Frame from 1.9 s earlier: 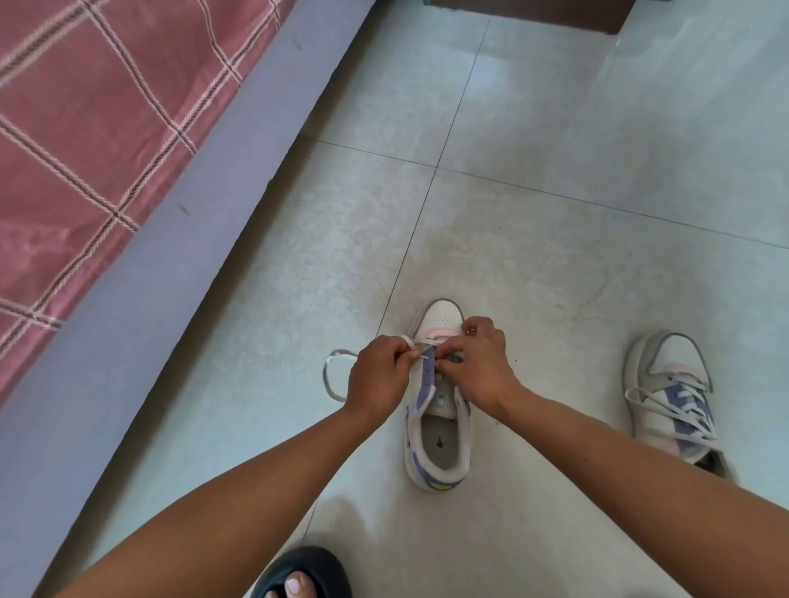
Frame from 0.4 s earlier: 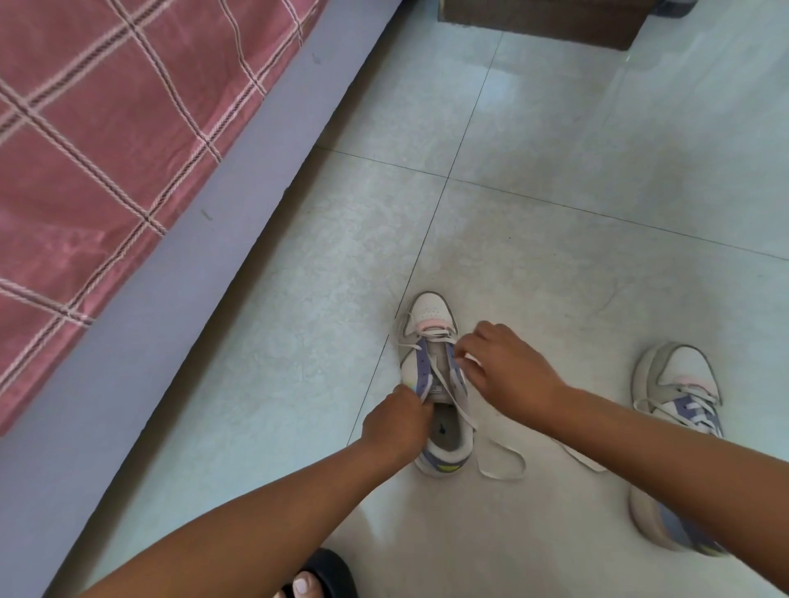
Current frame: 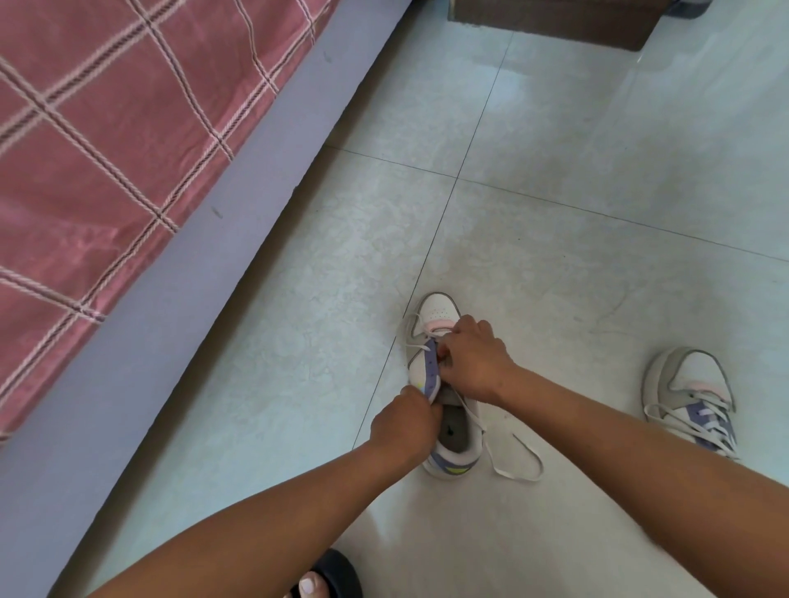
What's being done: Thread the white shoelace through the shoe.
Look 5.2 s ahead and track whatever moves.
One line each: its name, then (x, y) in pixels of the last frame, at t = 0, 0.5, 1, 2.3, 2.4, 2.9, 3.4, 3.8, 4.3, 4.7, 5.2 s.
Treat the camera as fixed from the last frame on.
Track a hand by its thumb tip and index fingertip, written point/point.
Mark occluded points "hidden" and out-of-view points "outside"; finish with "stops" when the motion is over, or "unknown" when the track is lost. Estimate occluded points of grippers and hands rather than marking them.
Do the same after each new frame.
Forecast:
white shoelace: (462, 397) (451, 386) (450, 384) (476, 420) (479, 423) (472, 413) (470, 414) (470, 415) (465, 406) (465, 407) (475, 395)
left hand: (433, 393)/(417, 401) (432, 392)/(418, 400) (432, 392)/(418, 403) (444, 392)/(418, 394) (446, 361)/(422, 364) (433, 341)/(428, 345) (423, 347)/(424, 354) (425, 341)/(419, 340) (439, 393)/(411, 392) (424, 401)/(421, 397) (409, 400)/(407, 395)
right hand: (440, 350)/(445, 336) (450, 366)/(452, 348) (445, 377)/(448, 338) (484, 393)/(486, 393) (467, 356)/(471, 355) (457, 337)/(468, 348) (459, 339)/(467, 350) (459, 338)/(463, 345) (442, 376)/(437, 338) (451, 410)/(449, 399) (475, 355)/(475, 341)

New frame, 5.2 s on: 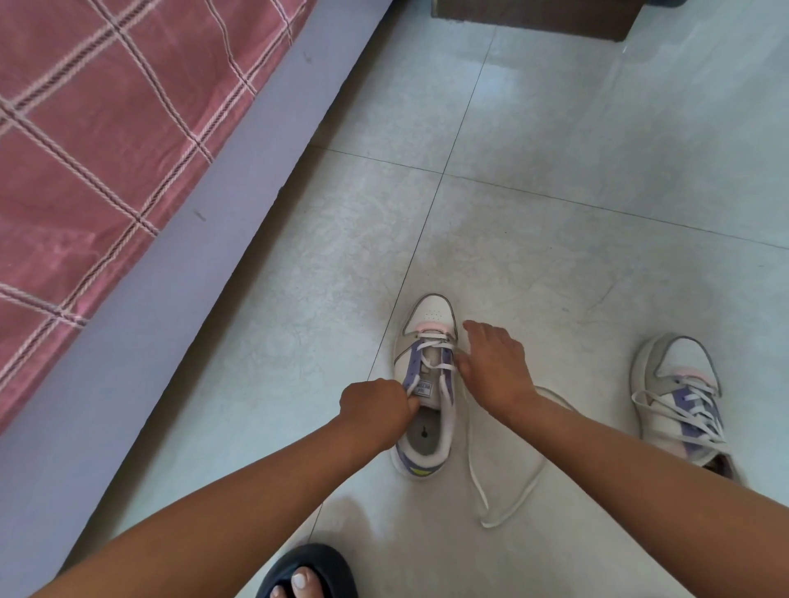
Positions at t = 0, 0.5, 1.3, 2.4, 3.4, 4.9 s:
white shoelace: (464, 388) (463, 345) (504, 310) (528, 288) (466, 345) (439, 374)
left hand: (397, 396)/(397, 390) (409, 388)/(389, 406) (449, 468)/(445, 454) (477, 284)/(474, 312) (496, 282)/(486, 295) (383, 338)/(389, 340)
right hand: (462, 348)/(462, 334) (467, 342)/(462, 340) (582, 277)/(560, 268) (757, 266)/(756, 264) (482, 351)/(484, 354) (445, 354)/(474, 347)

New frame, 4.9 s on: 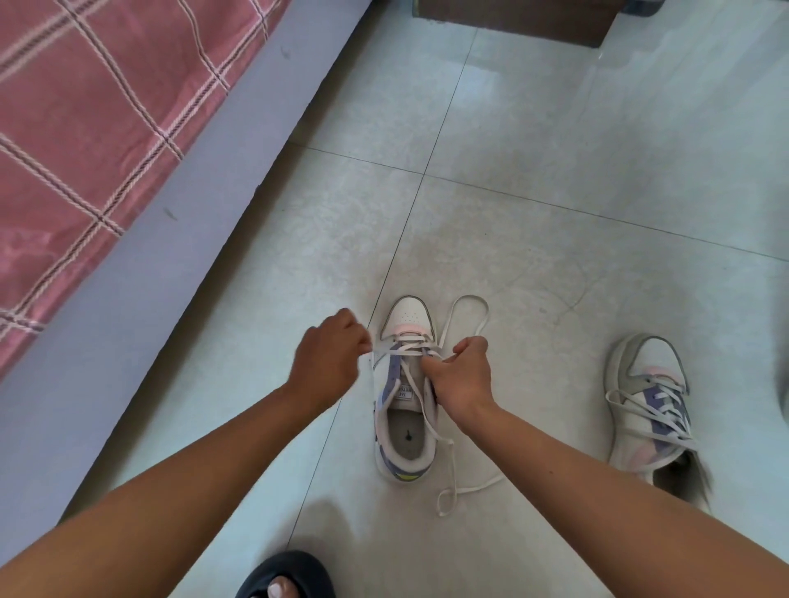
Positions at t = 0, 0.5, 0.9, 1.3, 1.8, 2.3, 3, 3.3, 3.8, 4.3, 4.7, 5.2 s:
white shoelace: (419, 376) (413, 376) (422, 391) (407, 370) (404, 370) (422, 395) (427, 390) (430, 392) (430, 393) (431, 395) stops
left hand: (362, 341)/(369, 342) (335, 363)/(334, 360) (399, 368)/(406, 357) (310, 399)/(318, 404) (361, 401)/(352, 400) (417, 351)/(412, 344) (411, 354)/(402, 343) (414, 353)/(413, 346) (418, 354)/(415, 347) (419, 356)/(420, 351) (430, 359)/(423, 353) (434, 363)/(424, 363)
right hand: (425, 356)/(454, 348) (425, 361)/(447, 353) (428, 366)/(449, 364) (429, 363)/(453, 360) (427, 347)/(432, 350) (434, 340)/(437, 345) (434, 346)/(429, 354) (442, 338)/(441, 345) (448, 352)/(447, 349) (455, 350)/(452, 364) (458, 352)/(455, 360) (448, 353)/(446, 367)

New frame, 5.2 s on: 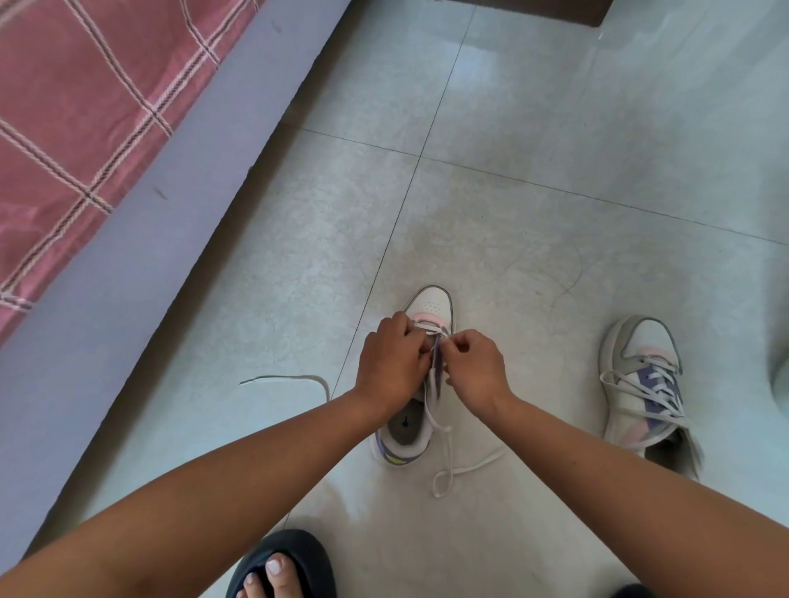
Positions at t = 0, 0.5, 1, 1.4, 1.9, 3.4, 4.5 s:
white and purple sneaker: (413, 377) (412, 377) (410, 379) (410, 378) (410, 378) (404, 391) (404, 391)
white shoelace: (430, 380) (427, 379) (425, 381) (424, 379) (425, 381) (428, 364) (428, 358)
left hand: (430, 344)/(419, 345) (429, 336)/(427, 339) (430, 341)/(430, 341) (434, 336)/(425, 340) (419, 342)/(415, 352) (343, 395)/(331, 389) (395, 346)/(385, 359)
right hand: (443, 334)/(441, 349) (447, 339)/(441, 343) (440, 340)/(439, 350) (445, 341)/(442, 339) (443, 343)/(440, 343) (484, 414)/(498, 429) (428, 345)/(433, 361)

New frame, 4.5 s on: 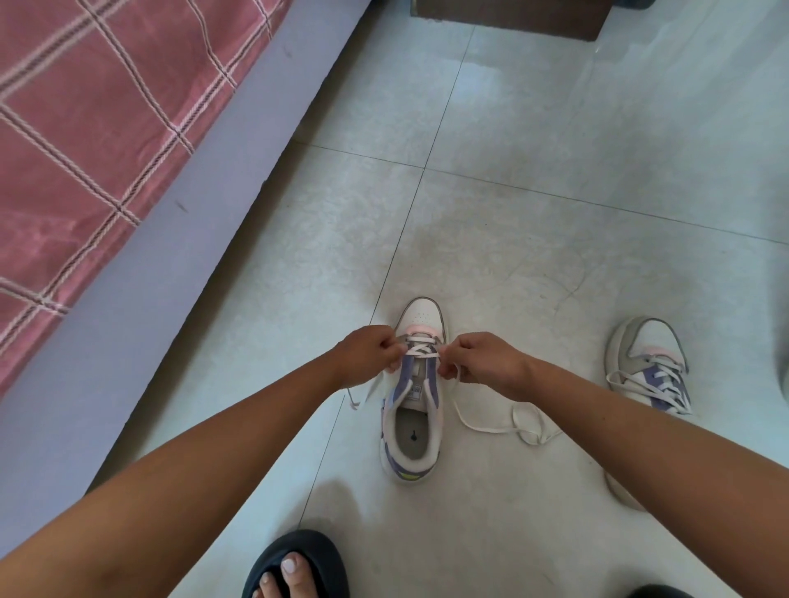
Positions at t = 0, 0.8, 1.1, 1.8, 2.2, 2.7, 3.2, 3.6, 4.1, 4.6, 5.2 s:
white and purple sneaker: (413, 391) (413, 391) (413, 391) (413, 391) (413, 391) (414, 391) (414, 389) (416, 391) (416, 391) (389, 348) (416, 329)
white shoelace: (436, 360) (408, 335) (380, 315) (403, 322) (393, 341) (402, 345) (404, 346) (404, 348) (410, 349) (403, 361) (415, 305)
left hand: (404, 348)/(394, 361) (258, 154)/(273, 175) (62, 26)/(81, 21) (360, 267)/(364, 287) (316, 286)/(326, 285) (400, 352)/(399, 344) (392, 359)/(392, 352) (394, 362)/(394, 364) (412, 371)/(406, 357) (376, 359)/(363, 367) (402, 344)/(389, 353)
right hand: (436, 347)/(441, 363) (548, 246)/(554, 266) (562, 285)/(571, 301) (378, 235)/(364, 236) (428, 338)/(425, 337) (415, 359)/(408, 359) (412, 362)/(409, 364) (407, 364)/(404, 364) (415, 360)/(407, 366) (529, 521)/(517, 501) (415, 311)/(413, 298)

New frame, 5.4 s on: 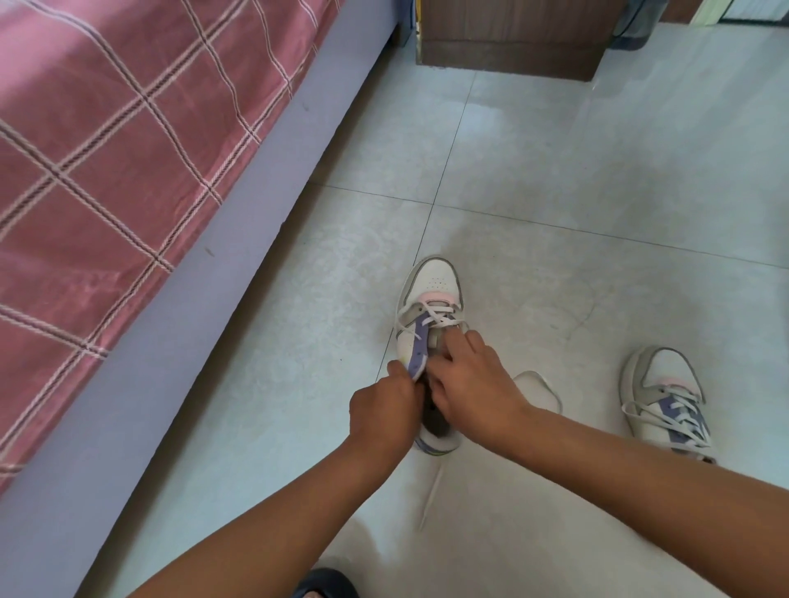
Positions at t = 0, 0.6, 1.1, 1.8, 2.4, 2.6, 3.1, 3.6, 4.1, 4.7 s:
white and purple sneaker: (432, 355) (438, 328) (432, 390) (431, 418) stops
white shoelace: (435, 335) (446, 347) (440, 372) (435, 392) (431, 392) (430, 394) stops
left hand: (413, 369)/(398, 372) (417, 359)/(399, 347) (411, 399)/(398, 401) (418, 384)/(419, 384) (410, 383)/(414, 386) (413, 390)/(413, 394) (409, 380)/(409, 389) (412, 378)/(405, 383) (409, 387)/(411, 387) (412, 389)/(404, 391)
right hand: (443, 388)/(439, 376) (471, 330)/(474, 319) (479, 391)/(472, 379) (423, 407)/(442, 392) (433, 403)/(448, 396) (430, 405)/(448, 399) (429, 407)/(444, 394) (431, 405)/(447, 401) (430, 407)/(448, 402) (433, 401)/(441, 396)

